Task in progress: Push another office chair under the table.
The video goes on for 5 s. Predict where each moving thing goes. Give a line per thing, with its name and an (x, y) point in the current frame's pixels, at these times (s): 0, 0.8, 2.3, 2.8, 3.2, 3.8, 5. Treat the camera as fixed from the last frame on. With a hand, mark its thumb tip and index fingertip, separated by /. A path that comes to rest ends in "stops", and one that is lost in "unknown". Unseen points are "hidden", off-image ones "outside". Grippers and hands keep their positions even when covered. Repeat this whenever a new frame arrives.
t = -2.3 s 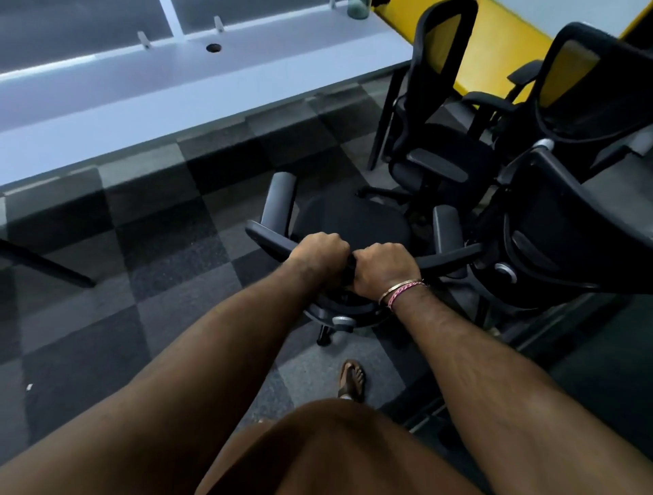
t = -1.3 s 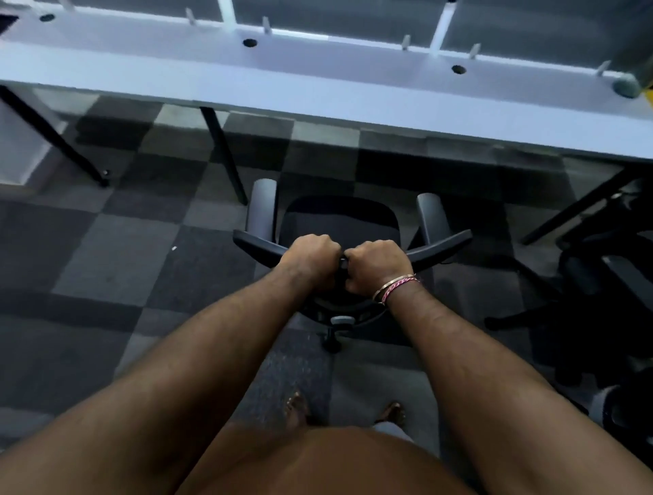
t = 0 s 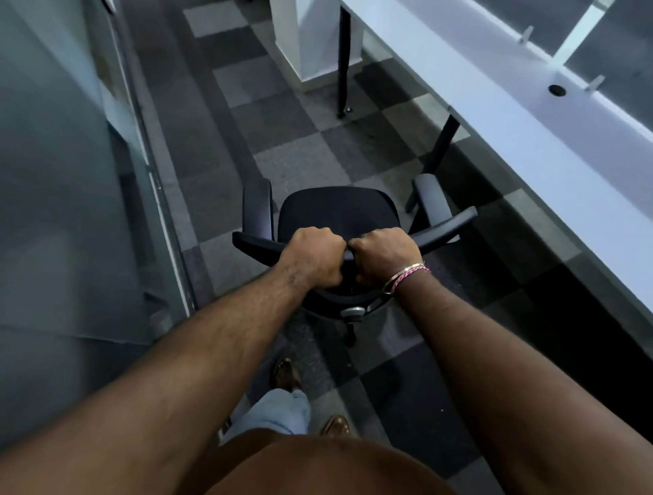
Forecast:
black office chair: (342, 240) (328, 128) outside outside outside outside outside
left hand: (342, 264)/(331, 263) (331, 148)/(323, 146) (266, 7)/(260, 6) outside outside outside outside
right hand: (354, 263)/(361, 258) (343, 146)/(347, 139) (269, 7)/(277, 0) outside outside outside outside

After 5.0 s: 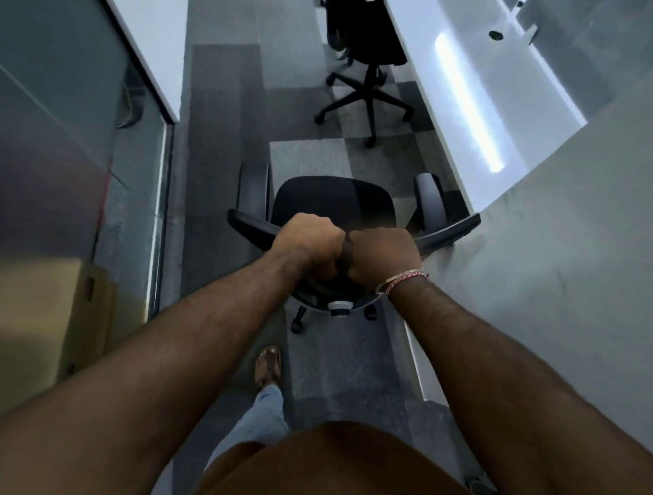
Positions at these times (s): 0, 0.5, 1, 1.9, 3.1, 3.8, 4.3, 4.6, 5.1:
black office chair: (339, 233) (336, 137) (367, 73) (338, 26) (330, 8) (399, 35) (412, 36) (404, 32) outside
left hand: (341, 258)/(327, 254) (333, 164)/(323, 159) (356, 98)/(351, 87) (328, 46)/(324, 39) (321, 36)/(319, 27) (398, 48)/(400, 43) (412, 46)/(415, 47) (407, 46)/(414, 46) (401, 23)/(417, 27)
right hand: (346, 259)/(361, 254) (345, 171)/(355, 165) (367, 101)/(376, 98) (333, 54)/(342, 54) (319, 45)/(327, 45) (397, 60)/(407, 57) (411, 58)/(419, 55) (409, 50)/(418, 54) (400, 33)/(428, 36)

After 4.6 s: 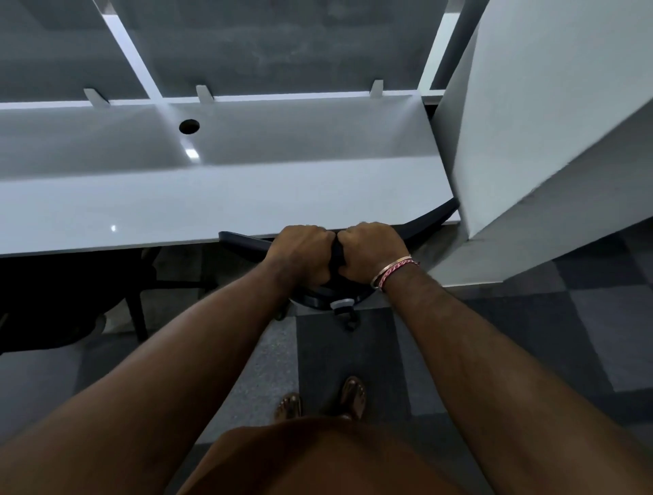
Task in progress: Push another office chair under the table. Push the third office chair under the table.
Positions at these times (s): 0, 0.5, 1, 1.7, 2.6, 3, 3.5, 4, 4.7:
black office chair: (337, 267) (336, 306) (348, 305) (348, 305) hidden hidden hidden hidden hidden
left hand: (327, 261)/(326, 250) (378, 279)/(379, 255) (600, 360)/(633, 315) outside outside outside outside outside outside
right hand: (340, 261)/(349, 250) (390, 282)/(407, 245) (619, 361)/outside outside outside outside outside outside outside

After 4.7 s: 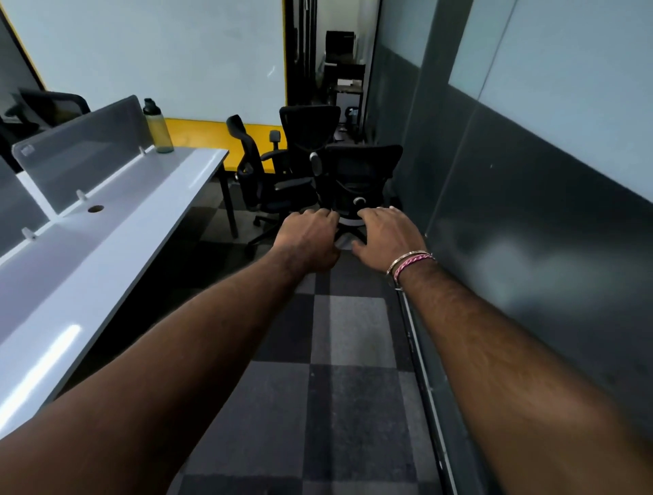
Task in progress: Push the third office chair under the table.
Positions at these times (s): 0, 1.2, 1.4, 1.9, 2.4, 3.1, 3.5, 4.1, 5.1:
black office chair: (355, 189) (355, 189) (355, 189) (355, 189) (355, 186) (352, 190) (351, 196) (356, 207) (344, 233)
left hand: (340, 245)/(334, 215) (353, 137)/(350, 128) (359, 133)/(355, 126) (361, 136)/(357, 132) (365, 150)/(360, 148) (359, 154)/(356, 155) (350, 161)/(347, 161) (358, 172)/(355, 173) (346, 200)/(343, 201)
right hand: (353, 243)/(363, 217) (355, 140)/(360, 134) (359, 137)/(365, 132) (361, 138)/(365, 135) (364, 151)/(367, 148) (362, 154)/(364, 154) (353, 160)/(357, 160) (361, 173)/(364, 173) (350, 202)/(355, 202)

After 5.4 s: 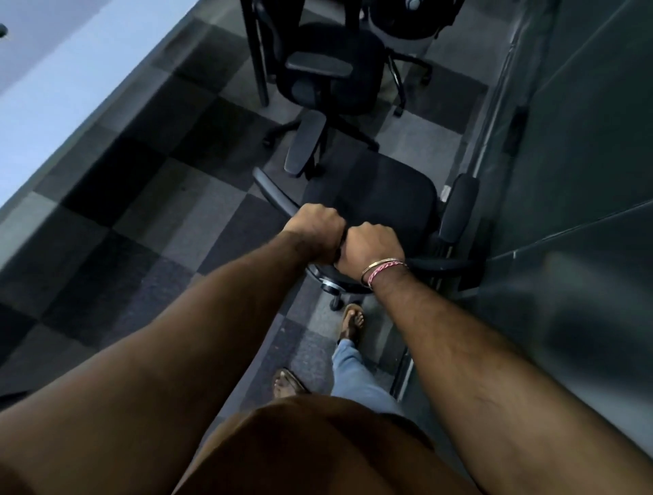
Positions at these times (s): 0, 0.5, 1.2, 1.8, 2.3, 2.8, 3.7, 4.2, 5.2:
black office chair: (362, 214) (323, 242) (241, 295) (123, 370) (24, 475) outside outside outside outside
left hand: (336, 239)/(328, 236) (288, 304)/(277, 302) (211, 416)/(202, 420) outside outside outside outside outside outside
right hand: (340, 251)/(354, 251) (295, 315)/(308, 309) (221, 427)/(235, 422) outside outside outside outside outside outside

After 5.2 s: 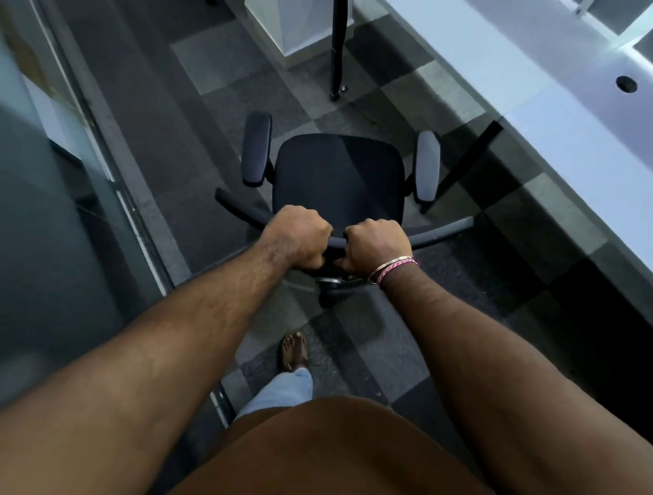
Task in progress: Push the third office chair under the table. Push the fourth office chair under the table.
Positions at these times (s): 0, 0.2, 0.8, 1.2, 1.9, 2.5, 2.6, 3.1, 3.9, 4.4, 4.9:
black office chair: (339, 202) (328, 161) (336, 57) (348, 11) outside outside outside outside outside outside outside
left hand: (324, 251)/(316, 246) (316, 211)/(309, 207) (320, 99)/(314, 95) (329, 52)/(324, 48) (285, 24)/(280, 18) (276, 28)/(273, 22) (278, 23)/(276, 17) (305, 1)/outside outside outside outside
right hand: (334, 255)/(356, 246) (328, 212)/(348, 209) (332, 99)/(349, 98) (338, 53)/(355, 54) (288, 27)/(307, 34) (274, 24)/(293, 33) (276, 17)/(294, 25) outside/(321, 7) outside outside outside

